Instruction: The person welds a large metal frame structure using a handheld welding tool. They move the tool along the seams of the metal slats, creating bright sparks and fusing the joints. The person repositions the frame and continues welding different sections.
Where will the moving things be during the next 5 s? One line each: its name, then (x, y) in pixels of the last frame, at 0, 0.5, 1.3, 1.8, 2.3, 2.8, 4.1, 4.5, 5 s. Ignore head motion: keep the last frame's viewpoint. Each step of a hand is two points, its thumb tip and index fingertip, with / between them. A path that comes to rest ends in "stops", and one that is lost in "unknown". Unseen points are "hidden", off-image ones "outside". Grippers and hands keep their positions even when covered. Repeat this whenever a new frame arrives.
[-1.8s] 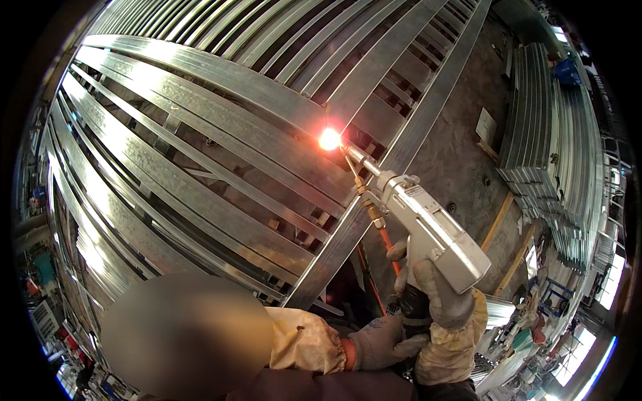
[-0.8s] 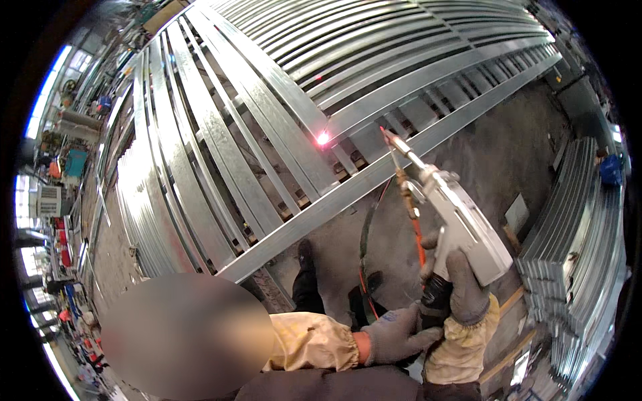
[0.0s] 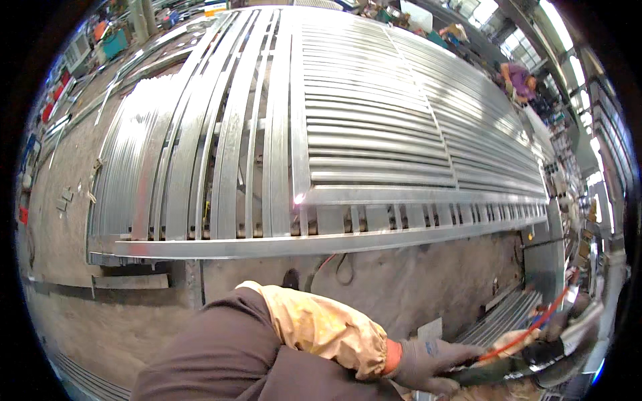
silver handheld laser welding gun with hose: (574, 326) (485, 218) (368, 136) (344, 153) stops
left hand: (452, 391)/(482, 354) (397, 247)/(393, 237) (438, 159)/(425, 150) (406, 155)/(392, 149) (402, 154)/(393, 153) (403, 155)/(393, 153) (406, 157)/(396, 154) stops
right hand: (561, 318)/(604, 333) (582, 151)/(606, 143) (385, 138)/(373, 143) (360, 155)/(350, 157) (358, 156)/(349, 161) (358, 157)/(347, 161) (359, 157)/(347, 160) (359, 156)/(347, 160) (363, 158)/(353, 160)

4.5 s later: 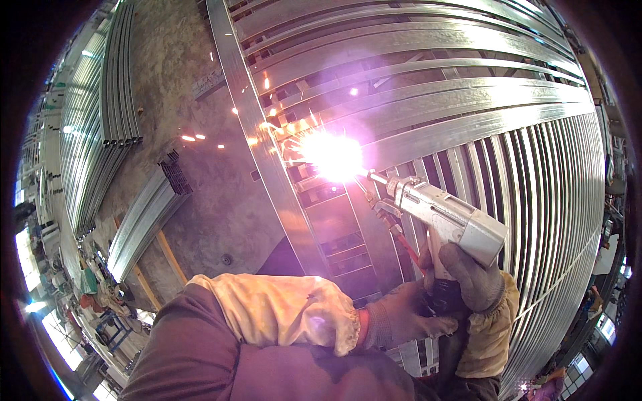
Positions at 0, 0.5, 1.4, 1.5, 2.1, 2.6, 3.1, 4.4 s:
silver handheld laser welding gun with hose: (446, 217) (447, 217) (579, 261) (609, 314) hidden hidden hidden hidden
left hand: (453, 327)/(458, 303) (450, 330)/(457, 304) (441, 382)/(460, 348) outside/(449, 370) outside outside outside outside
right hand: (441, 249)/(433, 223) (441, 254)/(436, 233) (573, 293)/(559, 272) (600, 341)/(597, 313) unknown

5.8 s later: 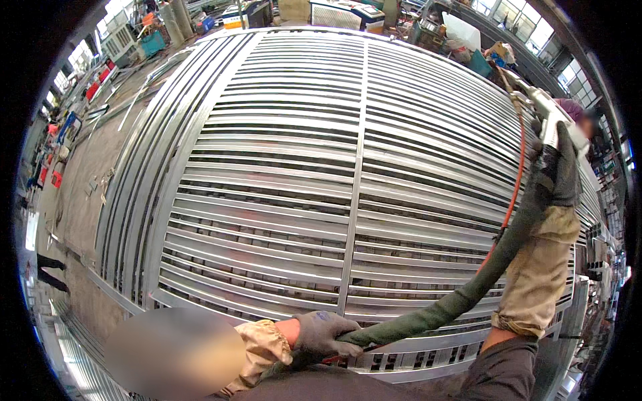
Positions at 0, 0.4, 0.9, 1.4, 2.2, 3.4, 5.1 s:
silver handheld laser welding gun with hose: (550, 118) (439, 112) (408, 111) (401, 113) stops
left hand: (357, 351)/(361, 335) (389, 215)/(398, 213) (405, 154)/(414, 157) (397, 155)/(407, 157) stops
right hand: (559, 123)/(547, 120) (445, 113)/(436, 118) (410, 115)/(404, 121) (402, 117)/(395, 123) stops

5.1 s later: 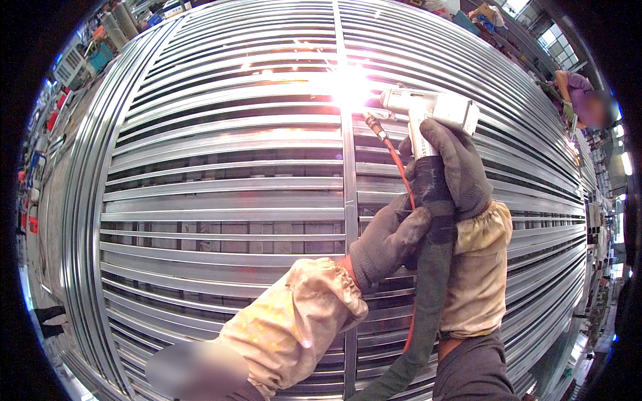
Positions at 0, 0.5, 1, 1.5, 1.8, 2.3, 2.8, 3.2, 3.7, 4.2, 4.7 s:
left hand: (425, 206)/(440, 199) (428, 214)/(438, 201) (430, 211)/(443, 202) (433, 214)/(446, 206) (433, 214)/(442, 206) (429, 212)/(442, 209) (429, 212)/(443, 201) (431, 213)/(442, 203) (417, 191)/(428, 184) (415, 199)/(422, 192) (417, 202)/(427, 196)
right hand: (426, 125)/(414, 126) (427, 122)/(417, 124) (431, 124)/(418, 126) (435, 130)/(423, 126) (432, 125)/(421, 125) (430, 125)/(418, 127) (429, 128)/(421, 125) (433, 123)/(419, 123) (422, 111)/(409, 111) (418, 115)/(406, 115) (418, 116)/(404, 121)

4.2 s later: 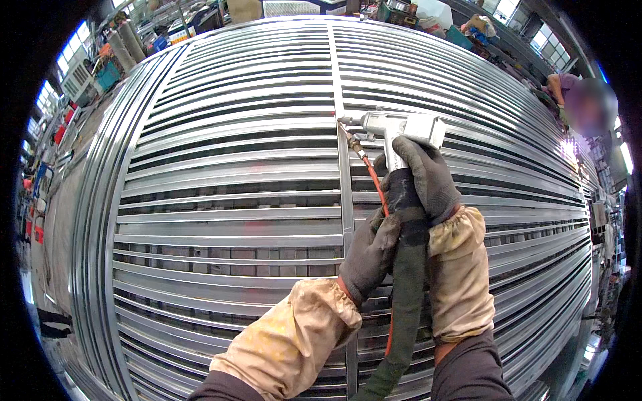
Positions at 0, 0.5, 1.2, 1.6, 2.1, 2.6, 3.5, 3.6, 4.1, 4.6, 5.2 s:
left hand: (397, 222)/(406, 214) (399, 225)/(411, 218) (404, 224)/(413, 213) (406, 225)/(415, 213) (406, 224)/(414, 214) (408, 226)/(415, 214) (409, 229)/(415, 220) (410, 230)/(417, 220) (412, 233)/(417, 220) (412, 233)/(417, 219) (408, 226)/(416, 216)

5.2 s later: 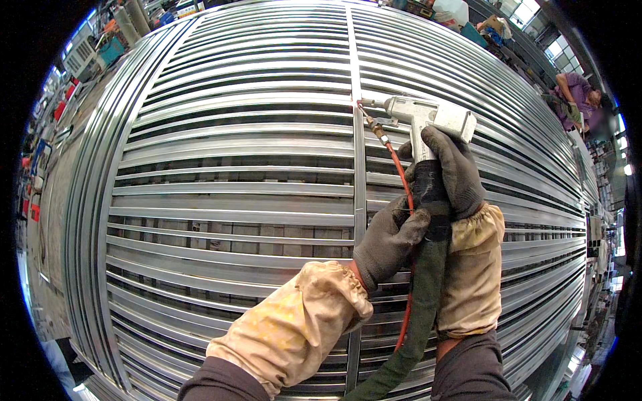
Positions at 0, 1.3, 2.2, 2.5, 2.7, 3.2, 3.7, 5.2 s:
silver handheld laser welding gun with hose: (425, 118) (424, 119) (423, 120) (424, 120) (425, 121) (426, 121) (426, 122) (440, 145)
left hand: (427, 213)/(434, 203) (425, 214)/(431, 206) (427, 213)/(433, 207) (427, 214)/(434, 205) (428, 216)/(434, 206) (429, 218)/(434, 209) (430, 219)/(435, 208) (446, 251)/(449, 231)
right hand: (428, 131)/(415, 129) (424, 134)/(411, 136) (423, 135)/(411, 134) (423, 134)/(410, 137) (425, 133)/(413, 138) (425, 135)/(413, 138) (427, 135)/(414, 137) (447, 165)/(434, 164)

